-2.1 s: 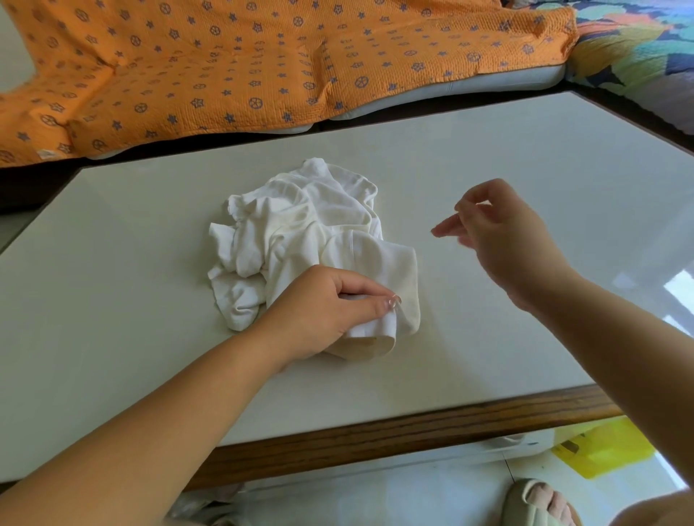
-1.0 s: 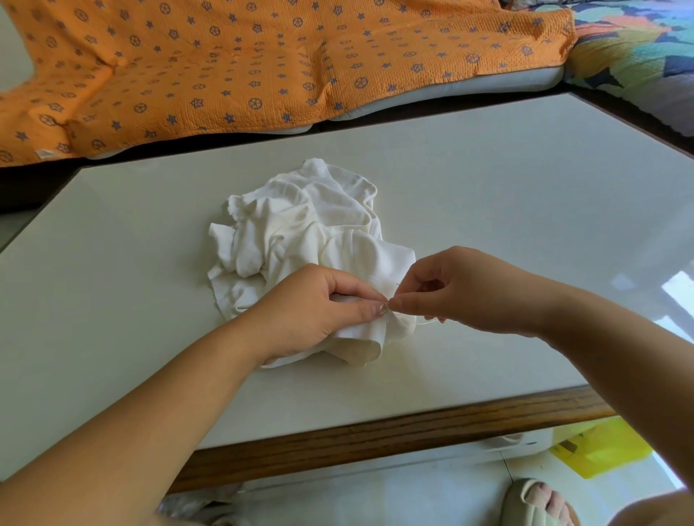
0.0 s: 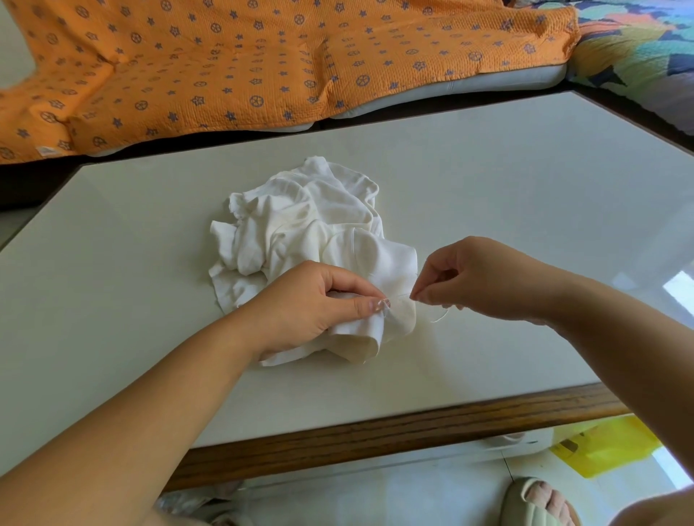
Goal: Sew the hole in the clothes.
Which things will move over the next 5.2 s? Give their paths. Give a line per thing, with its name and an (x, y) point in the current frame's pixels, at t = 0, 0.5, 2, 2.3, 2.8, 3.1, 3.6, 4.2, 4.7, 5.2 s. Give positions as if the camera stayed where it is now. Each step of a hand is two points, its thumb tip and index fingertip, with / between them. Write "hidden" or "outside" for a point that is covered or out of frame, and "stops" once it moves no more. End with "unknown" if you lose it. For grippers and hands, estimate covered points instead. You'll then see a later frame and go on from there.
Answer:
sewing needle with white thread: (411, 297) (453, 256) (406, 293) (412, 285) (394, 307) (392, 311) (390, 318) (395, 315) (383, 295) (443, 225)
left hand: (382, 305)/(391, 302) (385, 310)/(392, 307) (384, 301)/(390, 299) (384, 308)/(390, 303) (383, 311)/(391, 305) (381, 311)/(390, 304) (381, 313)/(390, 308) (386, 320)/(391, 312) (397, 321)/(393, 325) (393, 313)/(397, 310)
right hand: (419, 293)/(417, 298) (475, 250)/(478, 260) (425, 286)/(410, 299) (427, 291)/(415, 281) (409, 303)/(404, 314) (406, 304)/(401, 316) (402, 310)/(394, 322) (404, 311)/(399, 321) (395, 305)/(392, 310) (451, 219)/(453, 220)

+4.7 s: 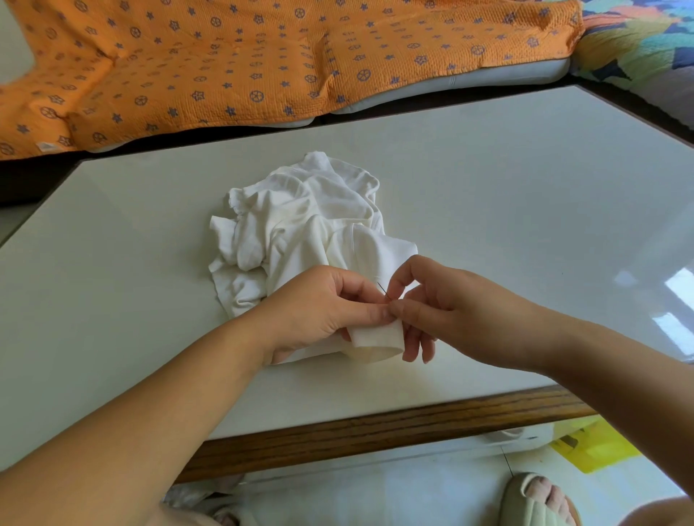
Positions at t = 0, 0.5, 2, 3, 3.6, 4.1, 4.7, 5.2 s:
white garment: (313, 247) (313, 248) (314, 249) (311, 242) (302, 216) (292, 219) (312, 224) (315, 224)
sewing needle with white thread: (383, 290) (444, 220) (456, 230) (485, 230) (421, 247) (461, 213) (427, 230) (409, 251)
left hand: (397, 316)/(393, 320) (393, 308)/(398, 305) (366, 338)/(371, 338) (338, 324)/(347, 315) (408, 255)/(417, 254) (424, 245)/(429, 241) (405, 251)/(406, 248) (396, 252)/(400, 255)
right hand: (395, 300)/(392, 304) (452, 213)/(454, 214) (479, 231)/(474, 237) (511, 230)/(503, 238) (418, 262)/(427, 267) (466, 229)/(469, 235) (431, 243)/(435, 246) (413, 252)/(411, 269)

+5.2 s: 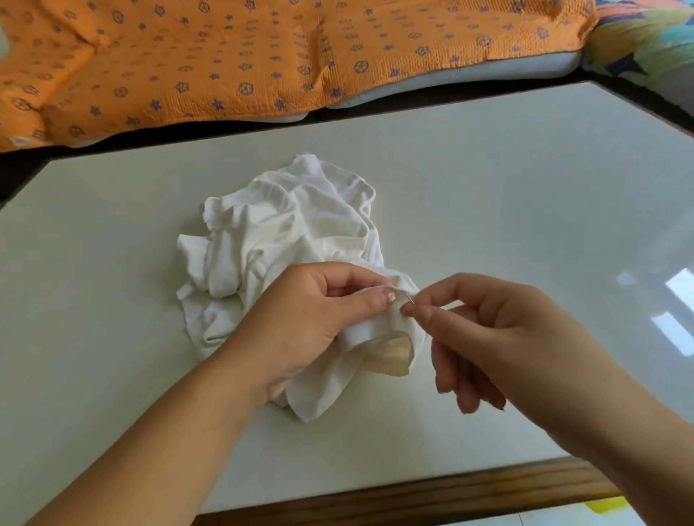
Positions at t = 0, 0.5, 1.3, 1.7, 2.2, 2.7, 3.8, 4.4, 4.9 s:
sewing needle with white thread: (409, 300) (403, 308) (413, 318) (433, 287) (442, 268) (407, 290) (423, 272) (436, 258) (398, 306)
left hand: (392, 296)/(397, 295) (391, 298)/(399, 302) (391, 303)/(403, 305) (399, 301)/(405, 301) (387, 303)/(404, 306) (388, 303)/(402, 307) (388, 306)/(404, 309) (384, 305)/(394, 305) (385, 304)/(396, 304)
right hand: (413, 301)/(411, 323) (412, 304)/(408, 326) (428, 321)/(415, 338) (432, 287)/(427, 303) (434, 285)/(431, 300) (409, 303)/(409, 312) (431, 293)/(425, 305) (445, 284)/(421, 284) (419, 316)/(394, 324)

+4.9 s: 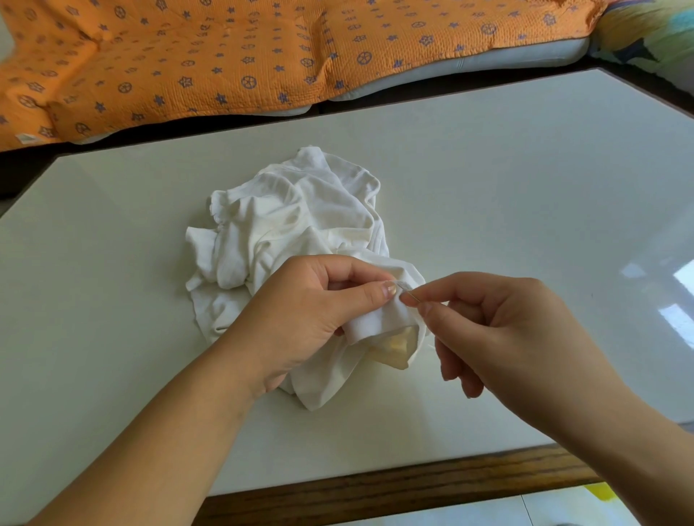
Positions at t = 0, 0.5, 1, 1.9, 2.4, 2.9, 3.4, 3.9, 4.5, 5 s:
white garment: (298, 251) (297, 251) (298, 251) (299, 252) (299, 253) (297, 257) (299, 260) (297, 259) (296, 262) (284, 246)
sewing needle with white thread: (404, 293) (402, 292) (405, 290) (409, 283) (413, 281) (412, 276) (406, 294) (452, 239) (505, 196) (480, 237)
left hand: (392, 291)/(402, 292) (388, 291)/(400, 292) (395, 289)/(404, 282) (402, 281)/(410, 275) (406, 289)/(413, 283) (401, 294)/(424, 282) (409, 306)/(422, 306) (412, 302)/(421, 297) (408, 318)/(421, 313) (341, 280)/(352, 257)
right hand: (426, 303)/(401, 311) (423, 304)/(397, 310) (422, 305)/(398, 309) (420, 297)/(407, 306) (421, 292)/(412, 303) (413, 282)/(416, 280) (412, 281)/(415, 293) (457, 230)/(441, 249) (514, 191)/(499, 206) (495, 238)/(492, 251)

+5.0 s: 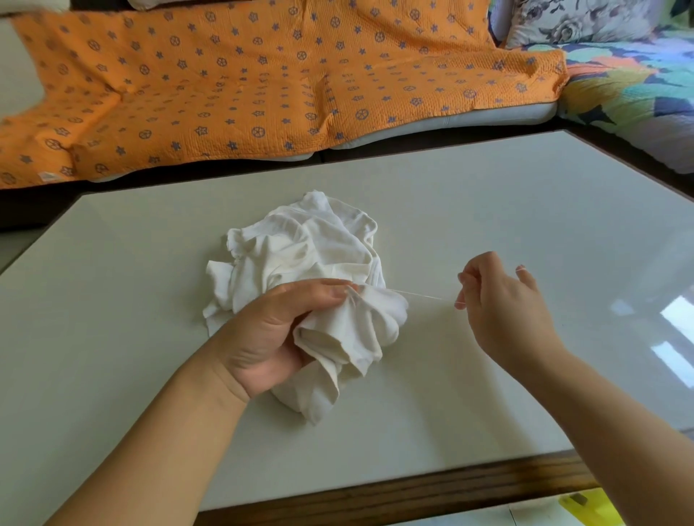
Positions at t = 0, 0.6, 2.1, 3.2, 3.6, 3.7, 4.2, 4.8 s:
white garment: (307, 277) (316, 303) (307, 276) (307, 278) (307, 279) (307, 280) (305, 282) (303, 290)
sewing needle with white thread: (463, 272) (479, 268) (415, 311) (402, 329) (403, 334) (403, 334) (406, 326) (400, 315)
left hand: (352, 302)/(358, 287) (345, 288)/(354, 274) (385, 334)/(393, 326) (384, 334)/(391, 331) (388, 337)/(395, 332) (389, 338)/(395, 331) (389, 332)/(399, 328) (408, 348)/(406, 348)
right hand: (476, 273)/(474, 284) (480, 269)/(476, 277) (431, 311)/(416, 320) (421, 335)/(403, 345) (420, 335)/(402, 348) (419, 337)/(400, 346) (415, 329)/(406, 345) (406, 328)/(404, 335)

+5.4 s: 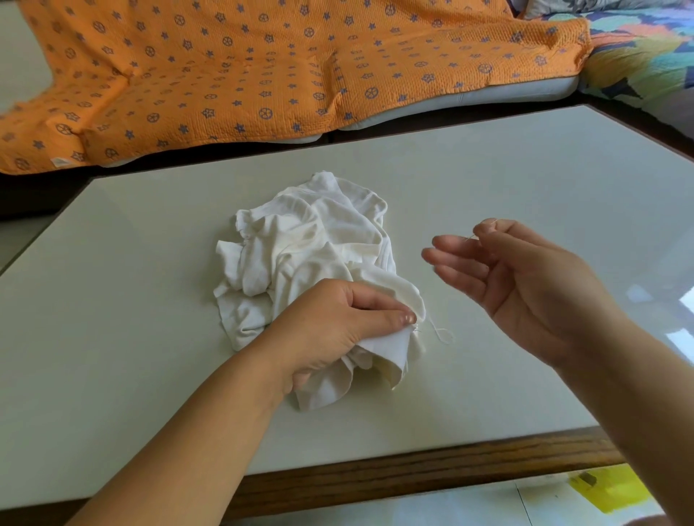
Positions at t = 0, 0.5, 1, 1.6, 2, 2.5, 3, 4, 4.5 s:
white garment: (311, 269) (322, 281) (309, 274) (305, 240) (303, 248) (306, 244) (306, 244) stops
sewing needle with white thread: (476, 233) (461, 252) (490, 257) (394, 274) (425, 260) (439, 258) (426, 268) (402, 299) (399, 297)
left hand: (411, 323)/(416, 323) (356, 254)/(370, 242) (251, 206)/(254, 212) (370, 278)/(387, 272) (376, 305)/(391, 286) (378, 286)/(393, 287) (396, 292)/(397, 293) (391, 291)/(390, 284) (390, 291)/(392, 287)
right hand: (476, 230)/(479, 231) (473, 250)/(466, 257) (503, 257)/(496, 265) (399, 273)/(399, 283) (419, 282)/(422, 290) (435, 280)/(436, 283) (426, 291)/(428, 293) (409, 294)/(408, 309) (407, 295)/(406, 310)

